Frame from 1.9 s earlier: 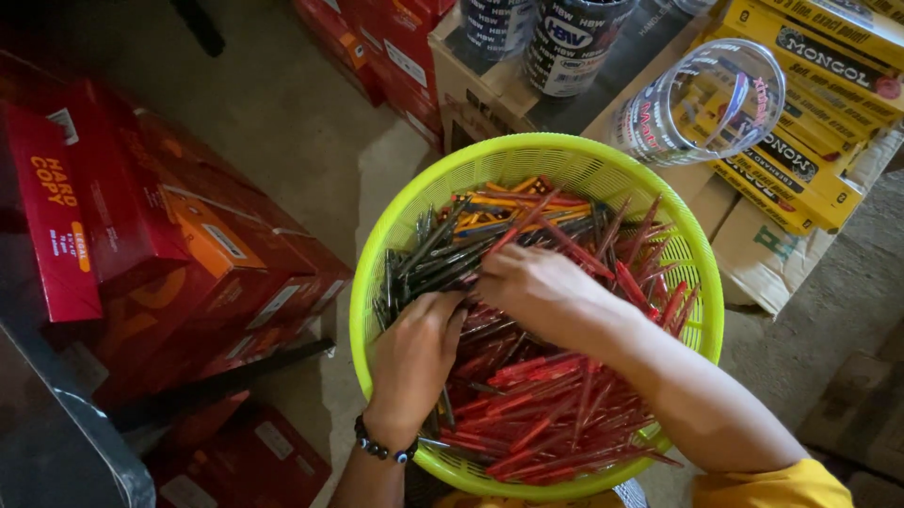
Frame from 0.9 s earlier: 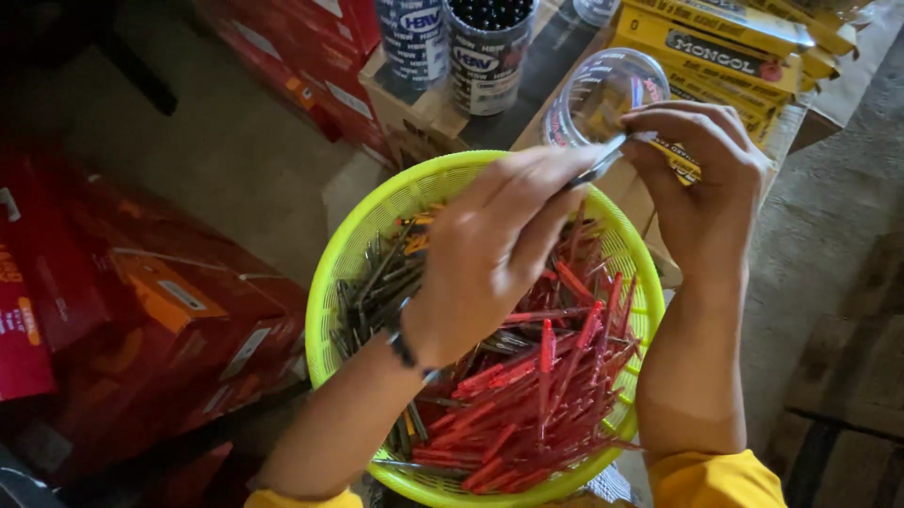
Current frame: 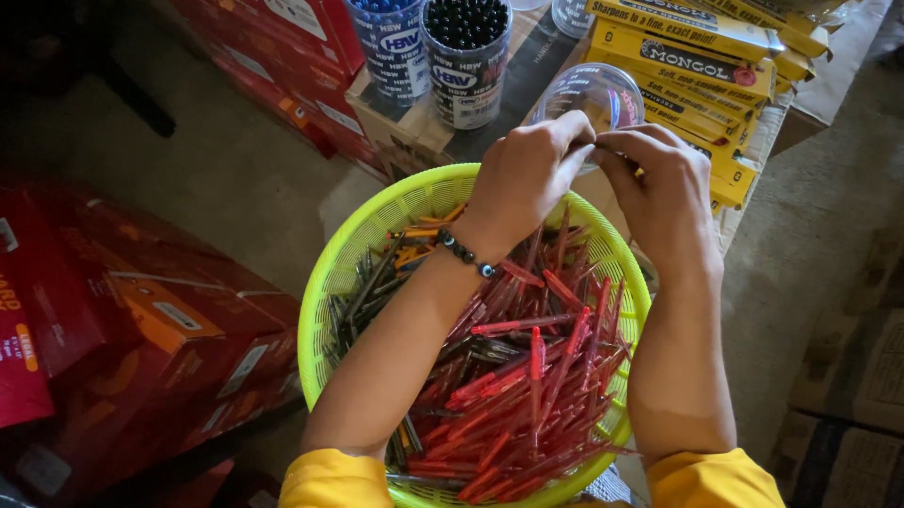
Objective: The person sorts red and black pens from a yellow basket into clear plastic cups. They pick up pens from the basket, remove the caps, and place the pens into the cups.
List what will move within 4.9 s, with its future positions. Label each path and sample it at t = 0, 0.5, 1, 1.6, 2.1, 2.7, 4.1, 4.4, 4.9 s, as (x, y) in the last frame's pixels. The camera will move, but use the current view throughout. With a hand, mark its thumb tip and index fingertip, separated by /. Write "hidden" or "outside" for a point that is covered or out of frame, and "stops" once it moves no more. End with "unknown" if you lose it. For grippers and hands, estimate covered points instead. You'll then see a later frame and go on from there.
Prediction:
bunch of black pens: hidden hidden hidden hidden (380, 403) (383, 383) (676, 123) (623, 138) (598, 166)
left hand: (592, 149)/(586, 140) (588, 145)/(582, 140) (588, 137)/(586, 129) (491, 239)/(490, 203) (362, 377)/(361, 364) (362, 413)/(371, 373) (634, 137)/(651, 97) (609, 136)/(622, 116) (590, 157)/(586, 159)
right hand: (601, 151)/(602, 135) (594, 154)/(594, 143) (595, 140)/(598, 133) (533, 185)/(530, 173) (419, 394)/(388, 377) (415, 406)/(392, 397) (714, 135)/(746, 122) (644, 132)/(649, 115) (611, 166)/(610, 154)

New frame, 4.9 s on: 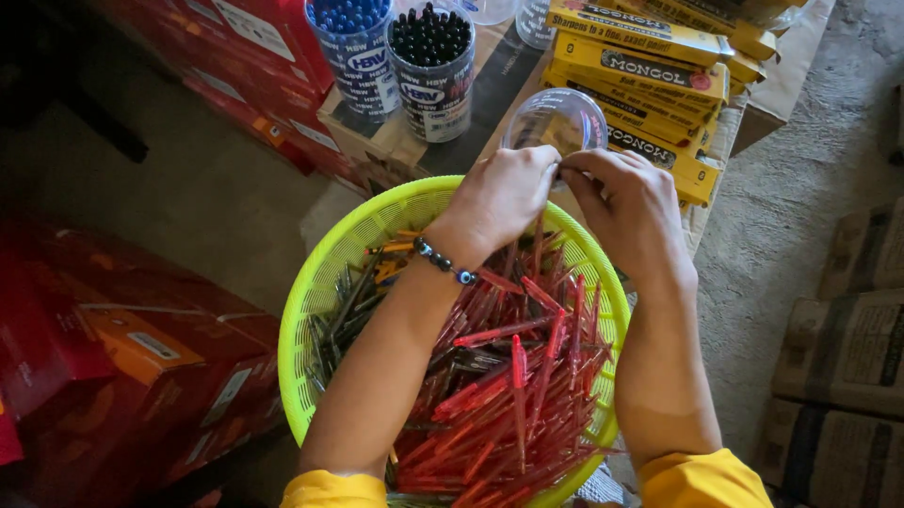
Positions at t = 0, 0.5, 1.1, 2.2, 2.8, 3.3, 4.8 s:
clear plastic cup: (557, 127) (558, 154) (546, 138) stops
bunch of black pens: (559, 175) (556, 196) (547, 188) (527, 177) (527, 177) (527, 177) hidden
bunch of black pens: hidden hidden hidden hidden (349, 338) (367, 335) (554, 188)
left hand: (552, 166)/(550, 167) (546, 193)/(544, 193) (531, 193)/(538, 178) (491, 248)/(494, 207) (336, 372)/(332, 348) (355, 361)/(336, 337) (549, 199)/(551, 181)
right hand: (570, 175)/(569, 163) (611, 148)/(620, 128) (592, 154)/(600, 129) (610, 149)/(630, 120) (403, 343)/(363, 329) (403, 335)/(399, 315) (567, 197)/(563, 180)

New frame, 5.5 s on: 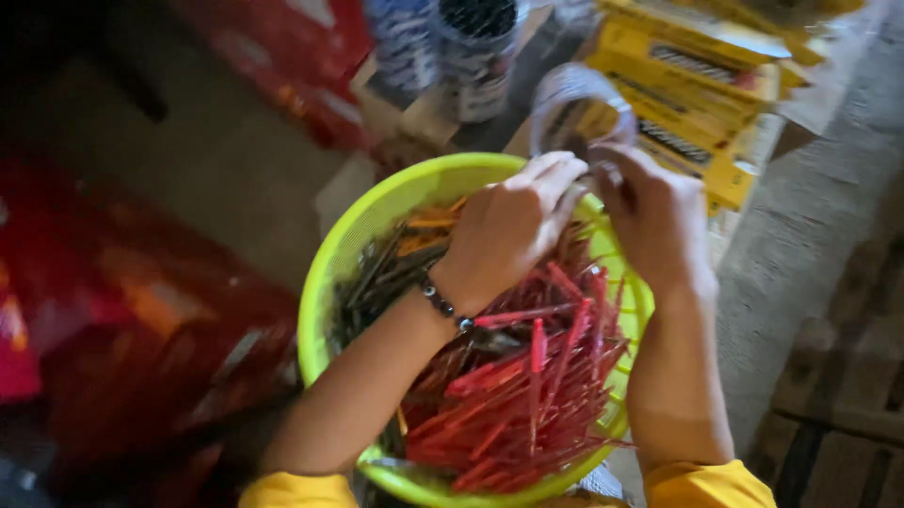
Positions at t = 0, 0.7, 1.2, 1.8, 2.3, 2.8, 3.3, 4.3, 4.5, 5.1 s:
bunch of black pens: hidden (357, 396) (359, 401) (350, 406) (403, 338) (531, 226) (557, 153) (550, 165) hidden hidden
left hand: (575, 191)/(578, 165) (329, 391)/(332, 366) (340, 443)/(348, 427) (333, 404)/(330, 386) (397, 392)/(383, 360) (521, 251)/(527, 204) (548, 164)/(561, 137) (528, 178)/(539, 160) (513, 196)/(512, 161) (343, 415)/(343, 399)
right hand: (596, 172)/(597, 149) (409, 402)/(378, 387) (395, 423)/(373, 412) (381, 461)/(387, 434) (408, 295)/(413, 303) (539, 263)/(562, 216) (565, 160)/(577, 141) (562, 180)/(551, 142) (556, 173)/(545, 152) (404, 405)/(372, 393)

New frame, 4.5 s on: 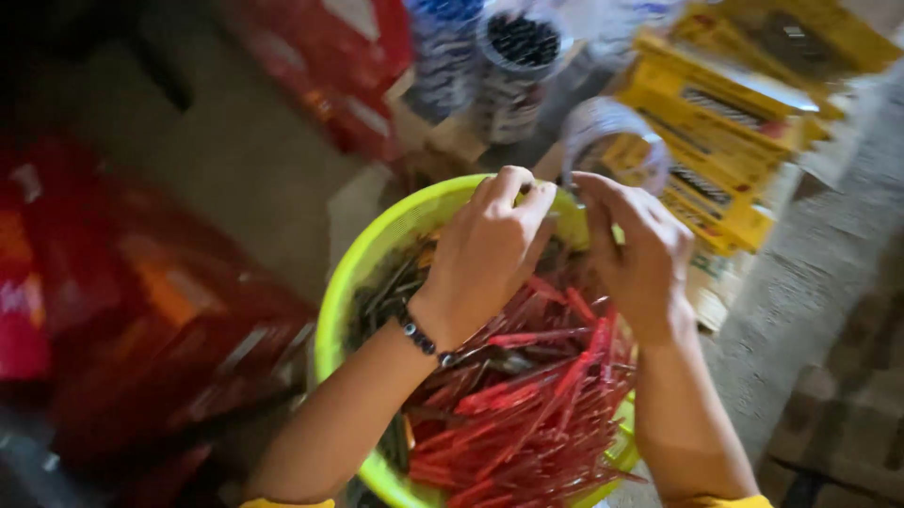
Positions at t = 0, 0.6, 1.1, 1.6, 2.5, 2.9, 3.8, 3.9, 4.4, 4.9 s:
bunch of black pens: hidden (366, 412) (364, 423) (381, 401) (640, 190) (632, 190) hidden hidden hidden hidden
left hand: (543, 220)/(545, 186) (348, 421)/(349, 404) (366, 494)/(366, 483) (387, 425)/(366, 404) (629, 191)/(640, 177) (630, 196)/(630, 179) (533, 289)/(553, 248) (485, 324)/(493, 288) (349, 413)/(353, 391) (352, 419)/(358, 392)
right hand: (587, 202)/(578, 181) (411, 416)/(380, 401) (404, 450)/(382, 434) (415, 412)/(384, 380) (661, 197)/(663, 179) (649, 202)/(650, 185) (568, 269)/(570, 250) (513, 309)/(512, 284) (398, 452)/(383, 443) (394, 455)/(387, 442)

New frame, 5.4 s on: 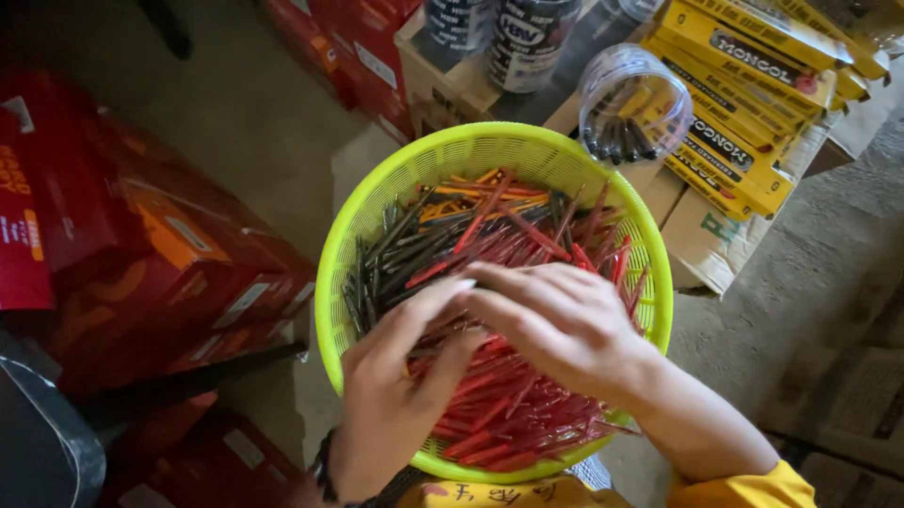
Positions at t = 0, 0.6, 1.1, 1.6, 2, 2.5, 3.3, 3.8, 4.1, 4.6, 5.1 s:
bunch of black pens: (455, 308) (661, 133) (627, 142) (606, 146) (606, 147) hidden hidden hidden hidden hidden hidden
bunch of black pens: hidden hidden hidden hidden hidden hidden (394, 329) (361, 343) (373, 335) (612, 181) (688, 128)
left hand: (468, 327)/(454, 274) (676, 143)/(675, 118) (614, 132)/(621, 118) (592, 149)/(618, 124) (591, 146)/(615, 123) (610, 177)/(645, 128) (371, 346)/(369, 331) (347, 356)/(347, 338) (360, 357)/(355, 338) (571, 255)/(591, 222) (690, 137)/(695, 111)
right hand: (488, 325)/(472, 293) (677, 145)/(683, 120) (630, 152)/(635, 133) (613, 161)/(613, 143) (615, 167)/(612, 144) (627, 184)/(623, 150) (436, 324)/(414, 304) (401, 399)/(384, 390) (399, 396)/(393, 383) (596, 233)/(602, 208) (693, 137)/(706, 112)

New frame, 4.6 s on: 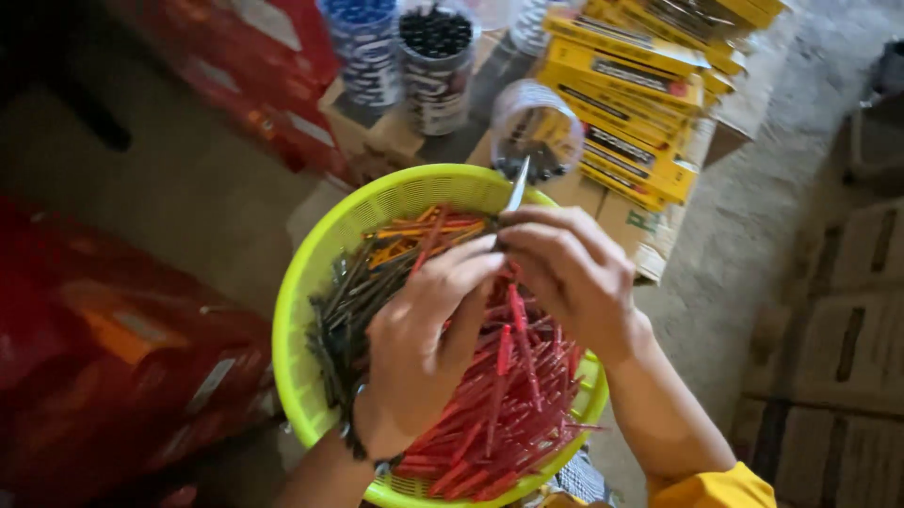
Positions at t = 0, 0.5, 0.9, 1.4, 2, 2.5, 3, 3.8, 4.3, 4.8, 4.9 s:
bunch of black pens: (508, 209) (576, 148) (564, 146) (534, 158) (525, 164) hidden hidden hidden hidden hidden hidden
bunch of black pens: hidden hidden hidden hidden hidden hidden (343, 392) (400, 339) (550, 162) stops
left hand: (483, 282)/(493, 250) (578, 156)/(577, 133) (570, 149)/(570, 129) (544, 156)/(544, 137) (534, 164)/(533, 148) (485, 251)/(477, 220) (332, 416)/(326, 387) (381, 363)/(369, 342) (535, 195)/(545, 163) (541, 170)/(545, 150) (541, 172)/(542, 152)
right hand: (511, 255)/(508, 233) (585, 154)/(589, 131) (574, 153)/(578, 132) (550, 164)/(551, 141) (545, 168)/(539, 155) (525, 217)/(513, 196) (384, 410)/(373, 395) (442, 326)/(426, 308) (561, 177)/(562, 161) (559, 173)/(557, 154) (558, 172)/(556, 154)

